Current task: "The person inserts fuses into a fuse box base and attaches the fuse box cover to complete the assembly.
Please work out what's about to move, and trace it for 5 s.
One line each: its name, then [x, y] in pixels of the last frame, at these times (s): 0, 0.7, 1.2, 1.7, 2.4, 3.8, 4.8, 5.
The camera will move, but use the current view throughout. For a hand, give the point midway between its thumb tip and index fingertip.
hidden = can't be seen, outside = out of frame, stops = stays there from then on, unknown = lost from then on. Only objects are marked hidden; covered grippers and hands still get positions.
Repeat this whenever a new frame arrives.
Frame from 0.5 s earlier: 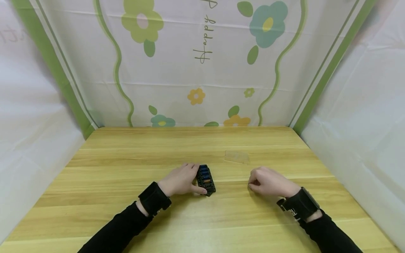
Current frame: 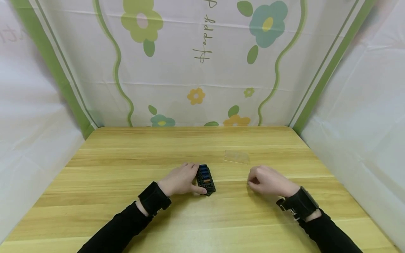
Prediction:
small blade fuse: hidden [245, 179] [236, 177] [226, 178] [205, 180] [207, 183] hidden hidden
right hand: [250, 187] [246, 182] [237, 179] [226, 180] [207, 181] [209, 187] stops

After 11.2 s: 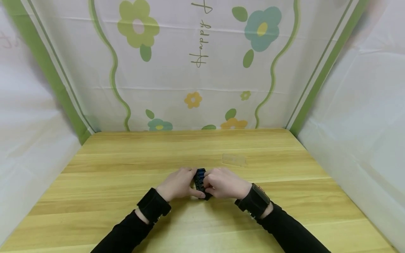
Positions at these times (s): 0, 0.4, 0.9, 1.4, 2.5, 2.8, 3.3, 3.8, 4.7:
clear plastic fuse box cover: [234, 160] [234, 160] [234, 160] [233, 159] [229, 157] [225, 157] [217, 159] [210, 161] [204, 165]
left hand: [201, 186] [201, 187] [202, 185] [201, 183] [201, 183] [201, 182] [201, 170] [203, 163] [205, 166]
right hand: [209, 192] [210, 189] [211, 187] [233, 160] [230, 157] [225, 159] [219, 163] [211, 163] [205, 166]

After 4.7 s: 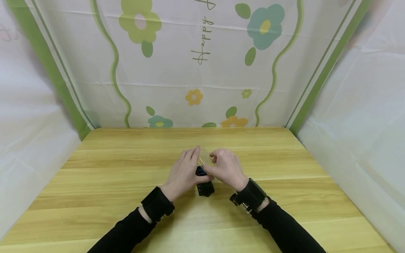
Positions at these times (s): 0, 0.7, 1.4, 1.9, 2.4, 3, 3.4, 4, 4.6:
clear plastic fuse box cover: [206, 162] [203, 162] [207, 166] [206, 167] [206, 168] [205, 172] [205, 174] stops
left hand: [206, 164] [204, 162] [206, 166] [205, 166] [205, 167] [204, 172] stops
right hand: [206, 163] [208, 152] [209, 166] [208, 167] [208, 170] [206, 174] [206, 175] stops

